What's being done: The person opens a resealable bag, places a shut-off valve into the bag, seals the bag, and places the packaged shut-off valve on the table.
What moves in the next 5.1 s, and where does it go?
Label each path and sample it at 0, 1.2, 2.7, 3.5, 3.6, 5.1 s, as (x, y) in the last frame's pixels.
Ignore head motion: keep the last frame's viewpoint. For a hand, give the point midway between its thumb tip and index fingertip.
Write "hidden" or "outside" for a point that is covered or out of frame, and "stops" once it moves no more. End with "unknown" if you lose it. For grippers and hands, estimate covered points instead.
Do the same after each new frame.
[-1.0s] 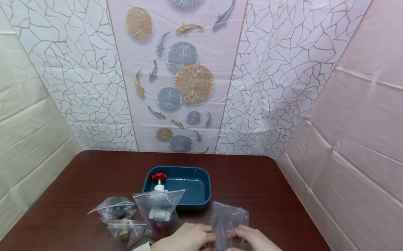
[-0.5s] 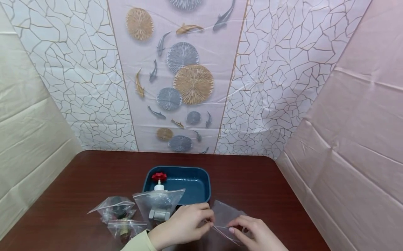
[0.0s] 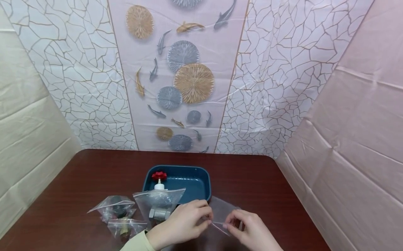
clear resealable plastic bag: (223, 215) (227, 222) (208, 218) (205, 221) (203, 221) (193, 226)
right hand: (229, 223) (238, 202) (230, 202) (223, 209) (220, 208) (159, 191)

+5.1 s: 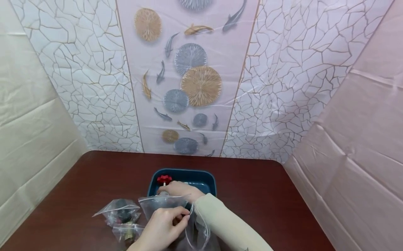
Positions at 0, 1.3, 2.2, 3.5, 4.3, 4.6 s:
clear resealable plastic bag: (199, 233) (205, 236) (206, 236) (210, 239) stops
white shut-off valve with red handwheel: (164, 185) (172, 185) (175, 182) (197, 193) (206, 217) (208, 221)
left hand: (195, 215) (198, 216) (199, 217) (199, 216) (198, 208) (201, 208)
right hand: (164, 195) (173, 184) (178, 181) (203, 190) (210, 215) (212, 219)

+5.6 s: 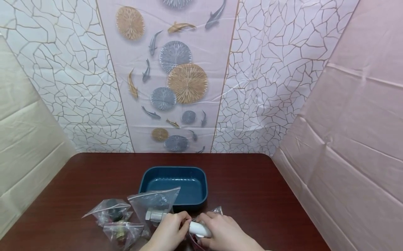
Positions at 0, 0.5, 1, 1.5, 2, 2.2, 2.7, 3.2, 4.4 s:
white shut-off valve with red handwheel: (200, 232) (201, 234) (201, 233) (204, 229) (207, 226) (207, 224) (204, 225) (204, 226) (200, 227)
left hand: (196, 221) (195, 221) (195, 221) (195, 218) (192, 209) (192, 207) (194, 214) (197, 206) (195, 211)
right hand: (202, 230) (215, 228) (219, 235) (221, 222) (222, 205) (223, 200) (220, 197) (216, 199) (226, 210)

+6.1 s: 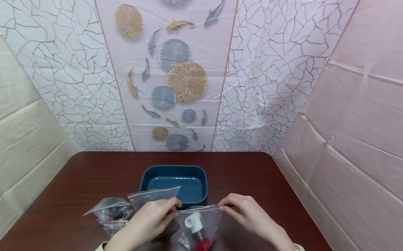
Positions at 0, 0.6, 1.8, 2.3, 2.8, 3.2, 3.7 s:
right hand: (224, 207) (224, 205) (216, 216) (217, 216) (218, 214) stops

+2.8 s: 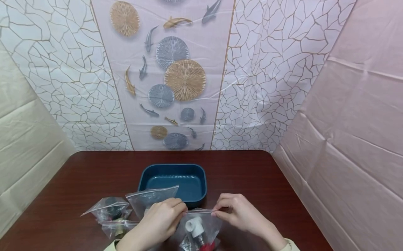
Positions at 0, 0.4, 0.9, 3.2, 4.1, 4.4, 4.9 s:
right hand: (216, 213) (217, 212) (216, 212) (196, 216) (209, 217) (215, 216) (222, 216)

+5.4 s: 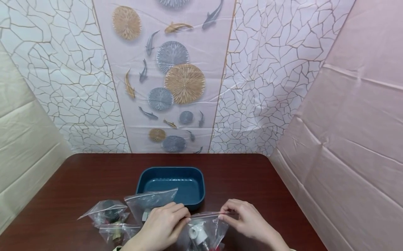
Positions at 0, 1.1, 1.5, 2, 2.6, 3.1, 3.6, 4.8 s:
clear resealable plastic bag: (203, 233) (206, 231) (215, 229) (222, 224) (222, 224) (219, 230) (220, 227) (220, 225)
white shut-off valve with red handwheel: (201, 237) (205, 238) (213, 237) (223, 231) stops
left hand: (194, 219) (195, 219) (201, 217) (209, 213) (208, 211) (214, 216) (210, 216) (204, 217)
right hand: (224, 216) (231, 215) (239, 213) (244, 206) (240, 206) (227, 214) (235, 210) (244, 209)

